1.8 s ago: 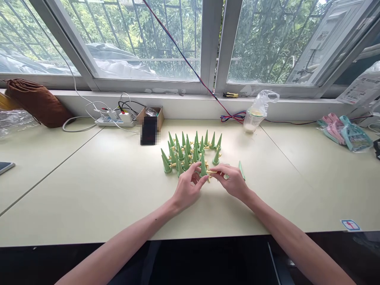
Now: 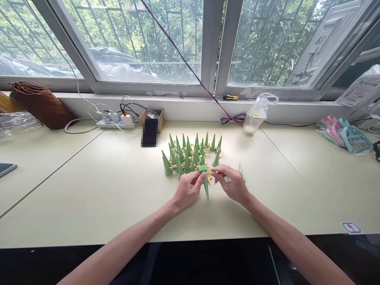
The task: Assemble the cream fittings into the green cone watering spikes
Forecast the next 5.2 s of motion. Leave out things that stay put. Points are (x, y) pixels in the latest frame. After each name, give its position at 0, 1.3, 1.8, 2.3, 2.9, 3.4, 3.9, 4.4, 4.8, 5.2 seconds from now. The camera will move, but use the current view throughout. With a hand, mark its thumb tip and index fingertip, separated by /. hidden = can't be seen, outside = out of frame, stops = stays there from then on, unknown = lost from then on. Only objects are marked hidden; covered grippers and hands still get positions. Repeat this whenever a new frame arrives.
green cone watering spike: (205, 179) (210, 170) (207, 177) (206, 173) (206, 172) (207, 173) (208, 180) stops
left hand: (206, 174)/(199, 189) (210, 178)/(209, 177) (205, 172)/(205, 189) (208, 178)/(205, 184) (209, 180)/(210, 178) (209, 179)/(211, 175) (205, 173)/(205, 188) (207, 174)/(206, 180) stops

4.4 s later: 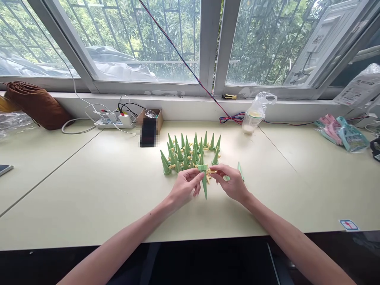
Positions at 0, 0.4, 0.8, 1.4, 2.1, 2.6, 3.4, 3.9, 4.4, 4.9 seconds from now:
green cone watering spike: (204, 179) (204, 179) (205, 178) (206, 174) (204, 173) (204, 179) (203, 176) (205, 178) (208, 172) (208, 179)
left hand: (206, 173)/(205, 180) (205, 173)/(204, 181) (207, 175)/(203, 182) (207, 179)/(208, 179) (197, 166)/(207, 188) (204, 171)/(208, 186) (205, 175)/(199, 189) (205, 181)/(209, 181) (204, 176)/(208, 173) (206, 176)/(206, 188)
right hand: (212, 174)/(209, 171) (212, 174)/(209, 173) (213, 173)/(211, 173) (213, 174)/(213, 179) (213, 174)/(211, 176) (211, 178)/(209, 176) (211, 178)/(211, 180) (212, 177)/(214, 182) (216, 171)/(217, 176) (215, 174)/(213, 175)

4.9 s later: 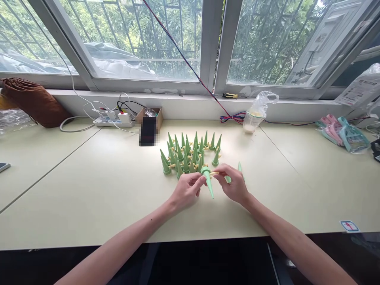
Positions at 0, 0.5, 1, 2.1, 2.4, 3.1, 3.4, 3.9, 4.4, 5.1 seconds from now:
left hand: (207, 176)/(206, 188) (208, 179)/(206, 185) (209, 183)/(208, 179) (204, 181)/(210, 174) (205, 181)/(210, 172) (199, 183)/(210, 172) (201, 182)/(210, 175) (206, 184)/(209, 174) (208, 185)/(206, 164) (205, 180)/(213, 174)

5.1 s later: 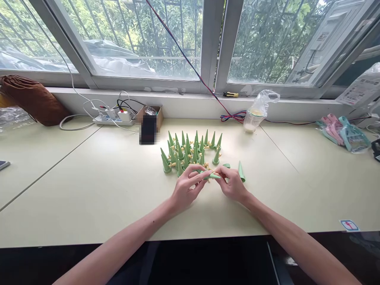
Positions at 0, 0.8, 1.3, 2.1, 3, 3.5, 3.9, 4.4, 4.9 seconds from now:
left hand: (205, 179)/(214, 173) (211, 187)/(210, 179) (215, 186)/(204, 177) (211, 182)/(208, 173) (204, 178)/(210, 171) (202, 172)/(204, 167) (205, 176)/(203, 167) (208, 182)/(205, 162) (208, 182)/(208, 165)

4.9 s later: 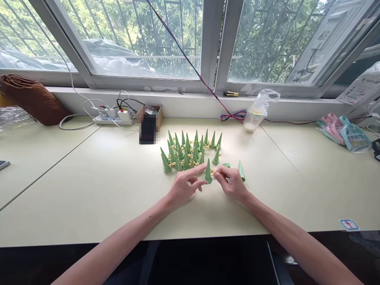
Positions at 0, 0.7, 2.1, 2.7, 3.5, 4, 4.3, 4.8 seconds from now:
left hand: (208, 182)/(208, 164) (206, 185)/(216, 180) (211, 183)/(208, 173) (208, 181)/(209, 170) (201, 174)/(208, 166) (204, 175)/(203, 164) (207, 181)/(204, 164) (208, 183)/(208, 162)

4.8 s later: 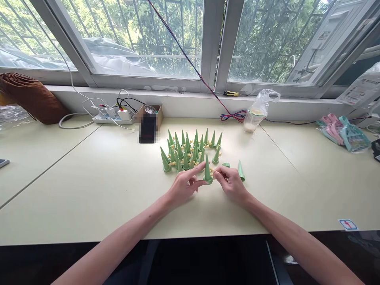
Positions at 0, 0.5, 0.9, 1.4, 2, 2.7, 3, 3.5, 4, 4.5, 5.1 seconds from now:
green cone watering spike: (208, 173) (209, 176) (207, 177) (209, 176) (209, 175) (210, 171) (211, 171) (207, 178) (203, 180) (203, 177) (207, 176)
left hand: (207, 182)/(208, 162) (207, 183)/(213, 171) (207, 184)/(212, 184) (216, 190)/(209, 167) (215, 188)/(208, 161) (208, 181)/(210, 162) (206, 178)/(203, 165) (200, 172)/(193, 166) (200, 172)/(200, 171) (200, 172)/(205, 166) (212, 184)/(211, 185)
right hand: (214, 171)/(218, 181) (213, 171)/(217, 181) (213, 171)/(216, 180) (215, 168)/(217, 177) (216, 168)/(218, 177) (215, 167)/(220, 179) (214, 169)/(219, 179) (213, 172)/(219, 182) (209, 177)/(214, 187) (208, 176)/(215, 185) (212, 170)/(216, 179)

